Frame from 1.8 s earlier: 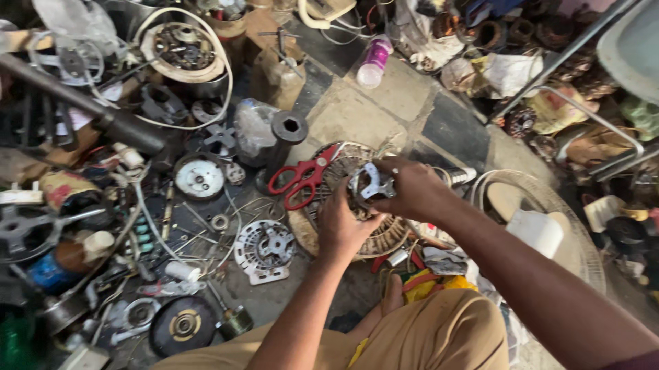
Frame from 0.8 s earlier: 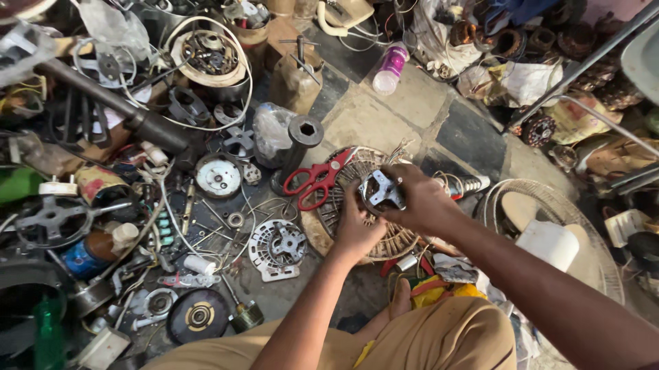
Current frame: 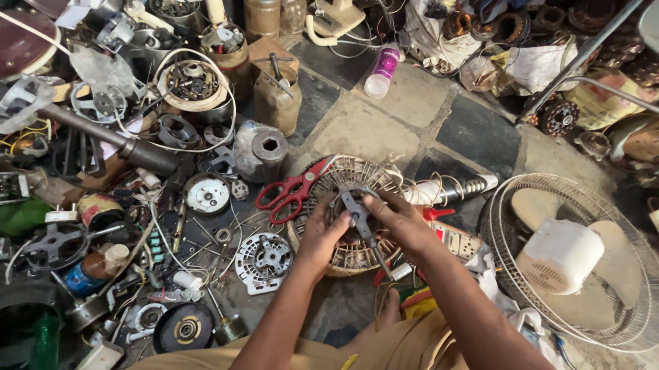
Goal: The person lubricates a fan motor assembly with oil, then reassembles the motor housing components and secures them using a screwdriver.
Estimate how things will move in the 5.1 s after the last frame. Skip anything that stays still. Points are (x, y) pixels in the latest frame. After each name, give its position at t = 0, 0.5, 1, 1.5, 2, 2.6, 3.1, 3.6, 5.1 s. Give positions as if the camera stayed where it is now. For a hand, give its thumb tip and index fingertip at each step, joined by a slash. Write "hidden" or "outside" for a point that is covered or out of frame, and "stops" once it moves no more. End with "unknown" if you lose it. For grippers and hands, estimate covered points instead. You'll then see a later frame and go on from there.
metal fan motor assembly: (353, 210) (352, 209) (363, 216) (362, 211) (371, 205) (365, 207) (361, 208) (360, 211) (374, 203)
left hand: (344, 214)/(339, 196) (332, 204)/(337, 194) (328, 195)/(355, 203) (338, 193)/(343, 196) (389, 225)/(355, 168) (372, 217)/(348, 184) (228, 232)/(232, 226) (231, 211)/(227, 206) (366, 224)/(357, 185)
right hand: (371, 200)/(378, 195) (430, 233)/(444, 211) (410, 230)/(416, 205) (383, 223)/(388, 202) (375, 219)/(386, 198) (367, 229)/(381, 198) (403, 201)/(397, 190) (436, 195)/(434, 189) (388, 231)/(391, 225)

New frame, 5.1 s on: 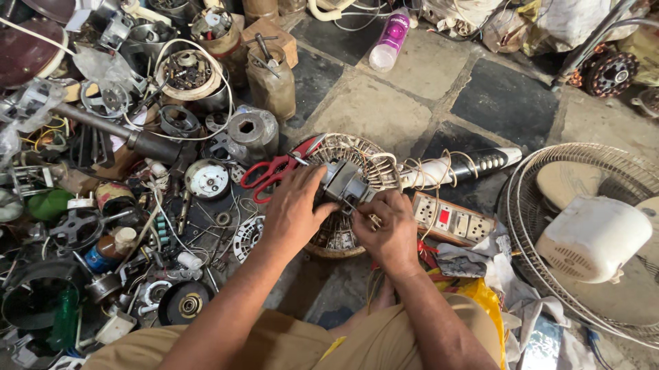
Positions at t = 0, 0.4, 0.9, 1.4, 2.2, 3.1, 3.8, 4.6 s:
metal fan motor assembly: (348, 184) (342, 184) (339, 181) (337, 182) (336, 179) (334, 182) (340, 186) (355, 183)
long thin metal bolt: (350, 207) (345, 205) (338, 202) (333, 199) (334, 197) hidden hidden hidden
left hand: (335, 207)/(322, 165) (332, 206)/(319, 169) (330, 207)/(316, 168) (327, 210)/(312, 173) (325, 209)/(314, 183) (219, 203)/(221, 205) (197, 211)/(195, 206) (380, 211)/(332, 150)
right hand: (358, 215)/(362, 208) (349, 213)/(353, 204) (342, 207)/(349, 203) (338, 207)/(352, 192) (336, 203)/(351, 186) (339, 202)/(346, 192) (344, 204)/(352, 195) (414, 188)/(413, 185)

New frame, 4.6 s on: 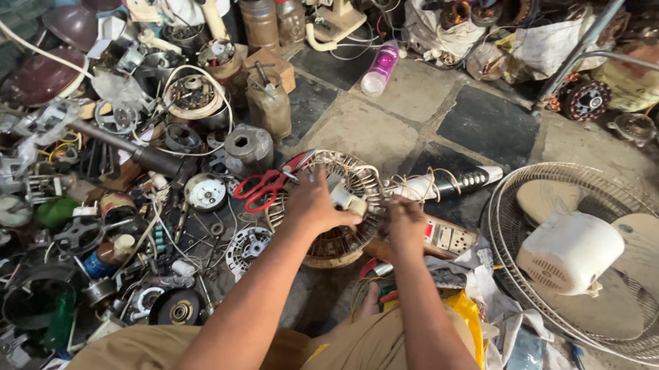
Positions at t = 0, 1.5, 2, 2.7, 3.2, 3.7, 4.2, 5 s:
long thin metal bolt: hidden (379, 200) (387, 196) (372, 187) (385, 182) (389, 184) (396, 183) (370, 188)
left hand: (359, 220)/(315, 165) (334, 215)/(330, 177) (344, 225)/(330, 178) (377, 193)/(367, 174) (310, 137)/(310, 125) (334, 106)/(337, 112) (354, 142)/(331, 124) (353, 198)/(341, 151)
right hand: (394, 201)/(394, 198) (376, 204)/(379, 206) (391, 200)/(390, 205) (379, 192)/(371, 190) (385, 187)/(378, 190) (396, 183)/(385, 195) (398, 187)/(397, 194) (379, 194)/(378, 190)

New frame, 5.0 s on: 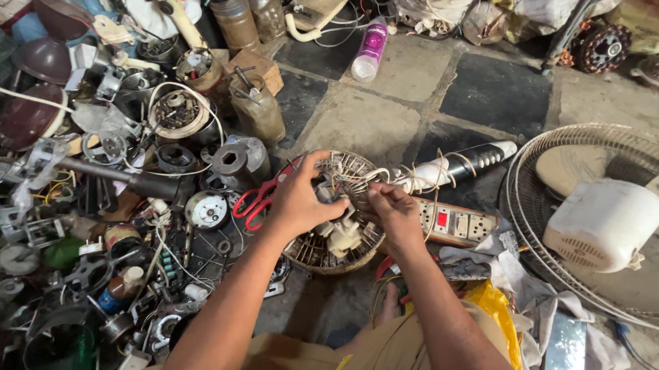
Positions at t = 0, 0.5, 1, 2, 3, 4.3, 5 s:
long thin metal bolt: (364, 187) (353, 210) (351, 211) hidden hidden hidden hidden
left hand: (345, 204)/(324, 155) (336, 197)/(324, 161) (336, 194)/(325, 162) (347, 195)/(328, 166) (115, 258)/(164, 249) (158, 257)/(180, 242) (440, 139)/(445, 114)
right hand: (374, 192)/(373, 188) (362, 210)/(359, 209) (359, 211)/(357, 210) (360, 201)/(360, 206) (481, 203)/(479, 198) (410, 285)/(408, 261) (500, 358)/(508, 337)

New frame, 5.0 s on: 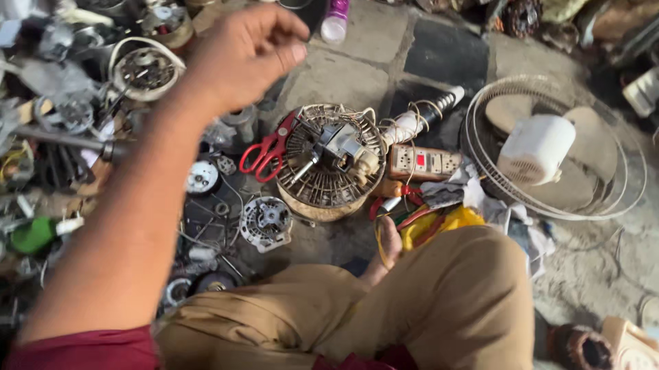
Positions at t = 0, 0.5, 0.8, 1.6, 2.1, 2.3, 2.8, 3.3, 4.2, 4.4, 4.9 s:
metal fan motor assembly: (343, 147) (343, 147) (343, 147) (343, 147) (267, 155) (267, 149) (265, 136) (268, 130) (264, 138) stops
green-handled screwdriver: hidden hidden hidden hidden (542, 171) (388, 126) (325, 169) (315, 170) (313, 182) stops
left hand: (301, 56)/(303, 40) (168, 186)/(170, 175) (325, 239)/(331, 237) (253, 191)/(251, 174) (279, 146)/(237, 119) (281, 149)/(239, 129) (261, 145)/(244, 131) (252, 138)/(237, 126) (260, 142)/(240, 131) stops
right hand: (406, 266)/(411, 250) (428, 260)/(435, 249) (473, 233)/(479, 218) (459, 306)/(458, 299) (544, 205)/(542, 209) (411, 141)/(403, 145) (334, 176)/(339, 170) (331, 175)/(325, 176) (321, 194)/(318, 175) stops

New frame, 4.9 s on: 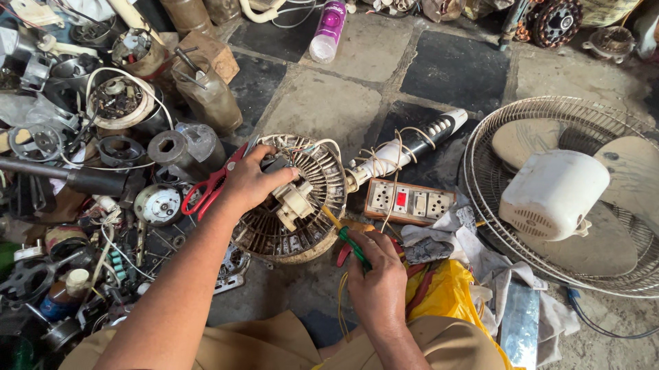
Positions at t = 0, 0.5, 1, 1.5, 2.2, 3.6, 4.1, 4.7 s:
green-handled screwdriver: (345, 234) (351, 232) (350, 230) (350, 226) (347, 227) (347, 226) (342, 223) (346, 213)
right hand: (355, 257)/(353, 230) (367, 250)/(361, 228) (362, 245)/(358, 230) (346, 231)/(363, 223) (339, 236)/(360, 226) (343, 233)/(351, 228) (344, 225)/(344, 228) (351, 231)/(356, 222)

